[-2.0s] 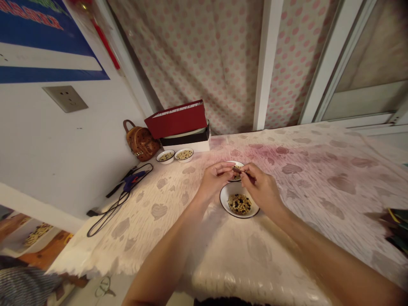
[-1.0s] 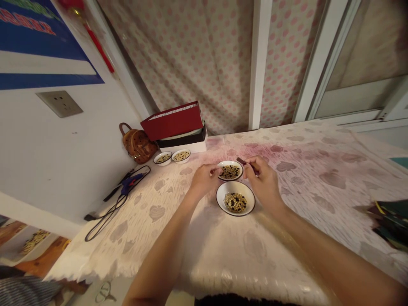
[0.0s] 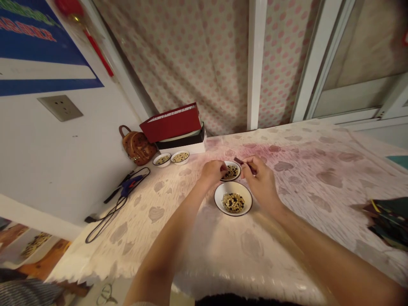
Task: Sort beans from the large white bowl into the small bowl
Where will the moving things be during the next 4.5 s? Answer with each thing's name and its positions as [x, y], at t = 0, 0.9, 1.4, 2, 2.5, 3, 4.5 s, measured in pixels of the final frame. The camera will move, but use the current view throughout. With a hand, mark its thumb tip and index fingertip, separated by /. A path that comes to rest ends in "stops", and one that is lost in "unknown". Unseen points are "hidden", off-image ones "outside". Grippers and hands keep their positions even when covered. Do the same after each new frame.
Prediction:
small flat brown stick: [239, 162] [230, 167] [231, 168] [242, 160] [240, 161] [232, 166] [231, 168]
left hand: [225, 172]/[227, 172] [231, 172]/[229, 170] [229, 170]/[227, 169] [229, 176]/[230, 175] [227, 171]/[228, 171] [229, 169]/[227, 163] [228, 168]/[226, 162]
right hand: [244, 165]/[243, 166] [235, 171]/[234, 173] [236, 171]/[236, 172] [246, 165]/[245, 165] [245, 165]/[244, 166] [237, 170]/[236, 172] [234, 173]/[235, 174]

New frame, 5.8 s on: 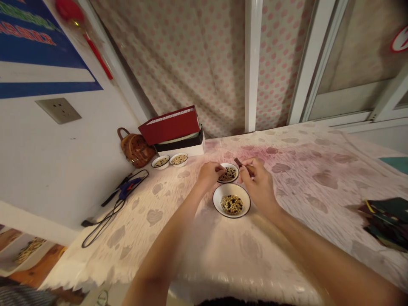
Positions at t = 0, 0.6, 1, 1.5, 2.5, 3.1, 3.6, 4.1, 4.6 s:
small flat brown stick: [239, 163] [234, 166] [230, 170] [229, 171] [231, 168] [230, 169] [243, 161] [240, 162] [240, 163]
left hand: [226, 172]/[226, 173] [224, 163]/[221, 178] [222, 164]/[221, 178] [223, 165]/[222, 180] [230, 172]/[228, 171] [230, 172]/[227, 171] [238, 190]/[238, 191] [232, 175]/[235, 177] [232, 176]/[235, 175]
right hand: [241, 168]/[242, 169] [237, 171]/[238, 172] [233, 175]/[234, 174] [232, 177]/[232, 176] [234, 174]/[235, 174] [234, 173]/[236, 175] [243, 163]/[250, 171] [241, 165]/[248, 171] [240, 165]/[249, 172]

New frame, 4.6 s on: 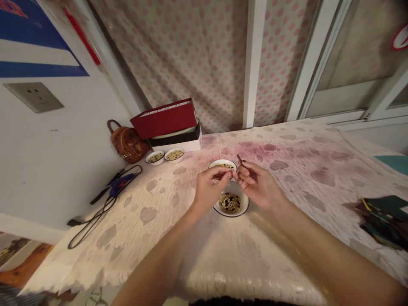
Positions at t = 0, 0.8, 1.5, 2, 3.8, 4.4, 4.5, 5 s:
small flat brown stick: [240, 160] [237, 161] [231, 164] [227, 168] [237, 165] [240, 166] [241, 166] [243, 161]
left hand: [231, 173]/[234, 173] [227, 175]/[229, 170] [220, 173]/[223, 173] [216, 174]/[216, 177] [210, 170]/[215, 167] [227, 174]/[223, 170] [227, 174]/[224, 170] [224, 168]/[226, 168]
right hand: [240, 162]/[249, 169] [237, 163]/[235, 161] [235, 165]/[237, 170] [233, 168]/[232, 173] [234, 165]/[242, 169] [237, 167]/[243, 168] [239, 167]/[245, 168] [243, 163]/[248, 167]

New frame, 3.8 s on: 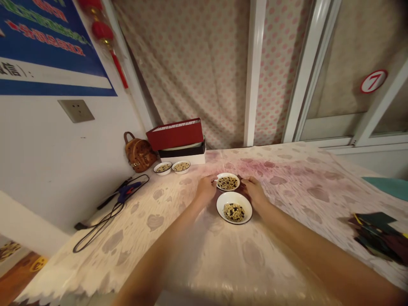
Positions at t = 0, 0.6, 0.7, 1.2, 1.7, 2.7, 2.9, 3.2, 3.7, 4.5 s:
small flat brown stick: [240, 178] [243, 179] [244, 179] [247, 174] [235, 177] [235, 179] [235, 179] [234, 179] [234, 180] [250, 170]
left hand: [216, 182]/[220, 179] [232, 186]/[228, 182] [231, 187]/[228, 182] [229, 180]/[230, 180] [237, 185]/[234, 182] [232, 178]/[233, 185] [232, 178]/[232, 189] [233, 177]/[231, 191] [234, 178]/[231, 193] [231, 184]/[230, 184]
right hand: [238, 178]/[245, 182] [241, 180]/[246, 181] [242, 180]/[248, 181] [246, 176]/[251, 180] [240, 179]/[239, 182] [236, 184]/[239, 185] [236, 184]/[239, 186] [235, 185]/[237, 186] [235, 185]/[238, 187] [249, 172]/[253, 175]

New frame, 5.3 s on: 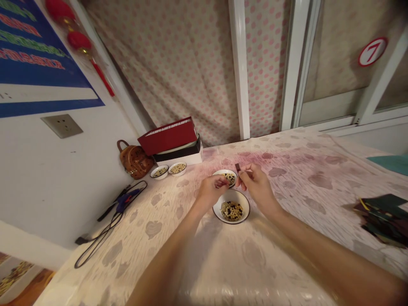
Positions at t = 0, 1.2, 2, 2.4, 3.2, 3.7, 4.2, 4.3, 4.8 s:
small flat brown stick: [238, 168] [229, 175] [227, 177] [238, 168] [239, 167] [238, 167] [228, 175] [227, 176] [226, 178]
left hand: [228, 187]/[229, 185] [226, 180]/[225, 178] [226, 178]/[228, 180] [234, 196]/[233, 198] [223, 182]/[223, 181] [224, 181]/[225, 181] stops
right hand: [238, 171]/[241, 174] [231, 179]/[234, 180] [229, 183]/[232, 184] [240, 173]/[242, 174] [241, 171]/[243, 172] [240, 172]/[242, 173] [232, 180]/[232, 181] stops

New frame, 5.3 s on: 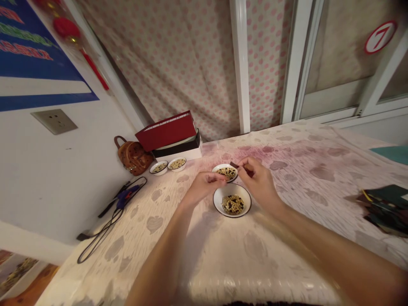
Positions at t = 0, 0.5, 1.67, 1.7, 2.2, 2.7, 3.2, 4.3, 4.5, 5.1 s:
left hand: [230, 183]/[230, 181] [230, 178]/[229, 173] [230, 173]/[226, 164] [230, 173]/[226, 164] [227, 171]/[224, 163] [231, 180]/[233, 178] [227, 172]/[232, 173] [224, 175]/[226, 174] [222, 173]/[224, 173] [223, 174]/[221, 170]

